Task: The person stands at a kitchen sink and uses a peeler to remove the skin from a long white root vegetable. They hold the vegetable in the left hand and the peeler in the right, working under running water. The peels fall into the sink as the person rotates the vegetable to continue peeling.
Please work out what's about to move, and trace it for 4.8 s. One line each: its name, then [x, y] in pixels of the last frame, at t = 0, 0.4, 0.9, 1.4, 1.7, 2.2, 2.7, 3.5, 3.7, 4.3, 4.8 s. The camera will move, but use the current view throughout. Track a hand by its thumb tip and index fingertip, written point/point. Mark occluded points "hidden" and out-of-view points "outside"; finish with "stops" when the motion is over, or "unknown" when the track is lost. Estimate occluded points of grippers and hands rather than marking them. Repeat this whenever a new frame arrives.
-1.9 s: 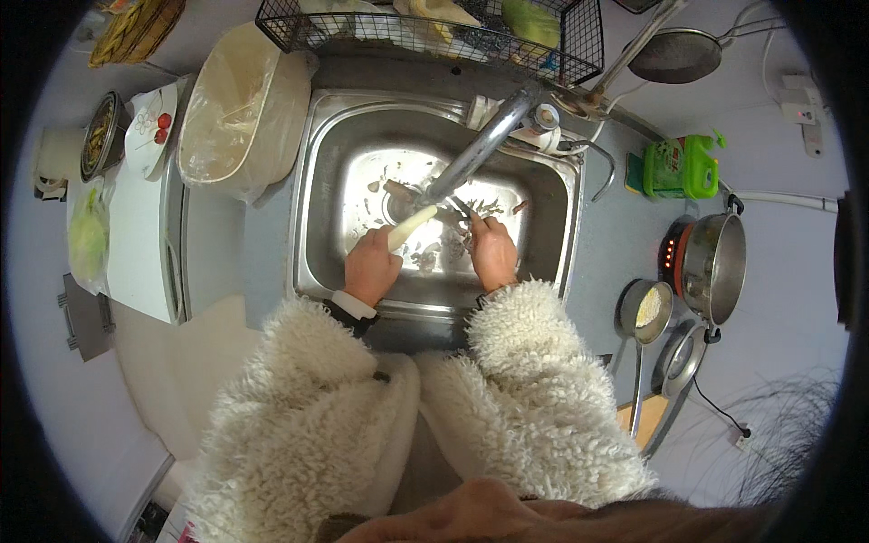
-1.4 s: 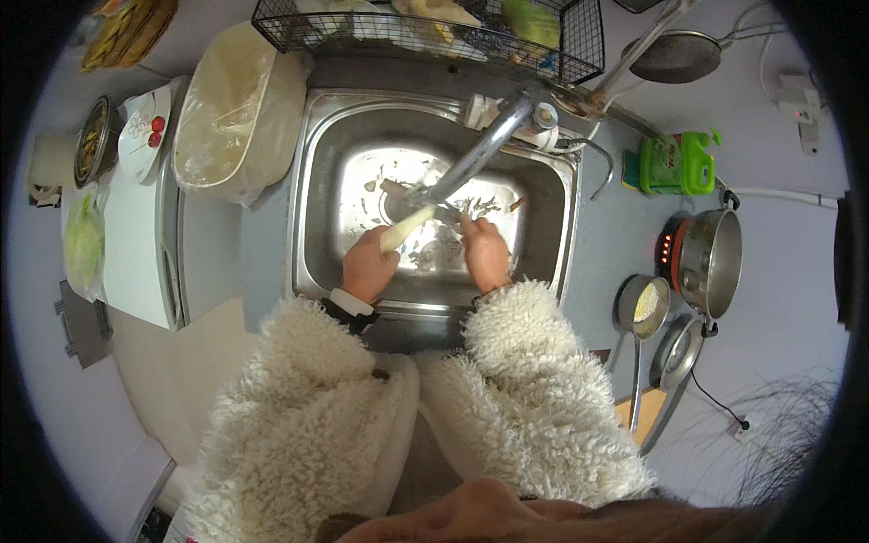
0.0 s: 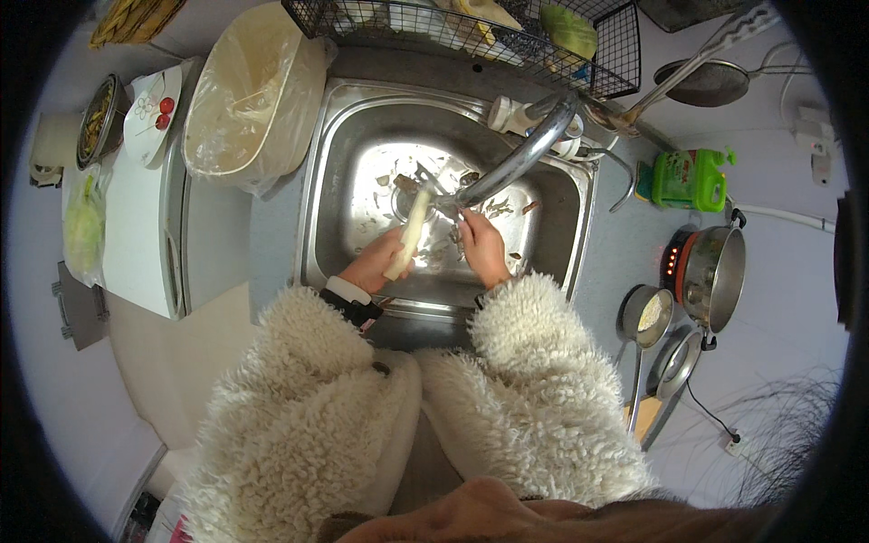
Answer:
long white peeled root vegetable: [409, 236] [414, 239] [417, 239] [421, 236] [426, 193] [397, 200] [400, 253] [402, 263] [410, 252] [411, 247] [404, 260]
metal vegetable peeler: [441, 194] [454, 204] [465, 210] [463, 214] [456, 212] [437, 173] [429, 163] [427, 227] [453, 203] [448, 194] [451, 207]
left hand: [403, 245]/[416, 232] [408, 249]/[422, 232] [408, 256]/[410, 233] [416, 249]/[417, 226] [433, 200]/[438, 192] [369, 184]/[397, 182] [390, 237]/[414, 237] [403, 237]/[426, 232] [404, 238]/[429, 235] [410, 243]/[423, 224] [401, 256]/[421, 237]
right hand: [461, 224]/[459, 209] [468, 235]/[466, 217] [476, 235]/[473, 217] [476, 234]/[476, 216] [464, 220]/[463, 216] [434, 196]/[428, 194] [421, 196]/[424, 182] [456, 248]/[453, 228] [462, 244]/[460, 224] [466, 228]/[466, 213] [464, 238]/[462, 222]

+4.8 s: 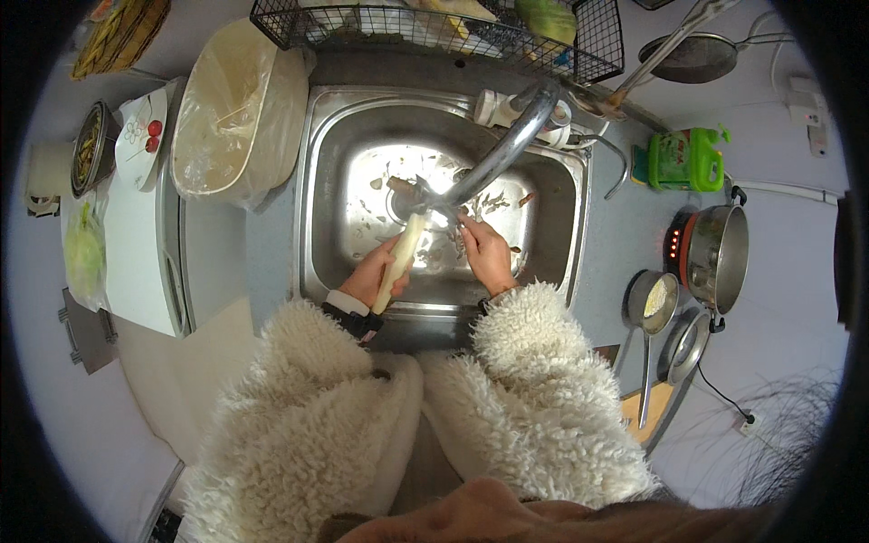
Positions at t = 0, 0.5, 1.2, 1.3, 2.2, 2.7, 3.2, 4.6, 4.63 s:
long white peeled root vegetable: [399, 262] [403, 275] [418, 284] [420, 282] [414, 233] [420, 246] [411, 245] [393, 204] [391, 206]
metal vegetable peeler: [443, 205] [430, 237] [455, 248] [468, 247] [487, 240] [458, 228] [450, 214] [443, 176] [441, 172]
left hand: [395, 258]/[415, 237] [396, 262]/[417, 249] [404, 288]/[435, 269] [406, 289]/[437, 271] [412, 214]/[426, 215] [420, 228]/[434, 215] [414, 235]/[423, 213] [362, 182]/[395, 179] [353, 185]/[392, 182]
right hand: [458, 235]/[456, 219] [466, 249]/[463, 233] [484, 274]/[479, 260] [491, 273]/[487, 259] [506, 268]/[503, 258] [476, 255]/[475, 238] [463, 243]/[463, 225] [439, 210]/[435, 206] [437, 208]/[433, 203]

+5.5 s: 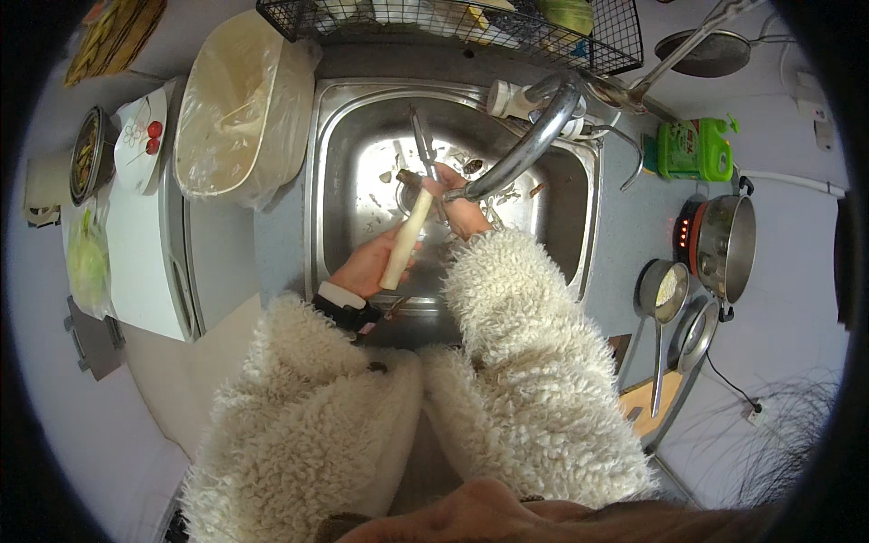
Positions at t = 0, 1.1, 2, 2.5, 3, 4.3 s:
long white peeled root vegetable: [407, 239] [414, 232] [432, 222] [430, 226] [431, 240] [448, 190]
metal vegetable peeler: [424, 144] [458, 203] [472, 199] [481, 207] [477, 218] [492, 197]
left hand: [398, 242]/[414, 222] [414, 244]/[419, 225] [425, 233]/[439, 225] [423, 235]/[436, 224] [427, 242]/[440, 231] [448, 187]/[458, 189]
right hand: [422, 177]/[420, 168] [469, 222]/[464, 215] [484, 222]/[483, 208] [484, 243]/[483, 221] [490, 246]/[487, 224] [500, 219]/[503, 205]

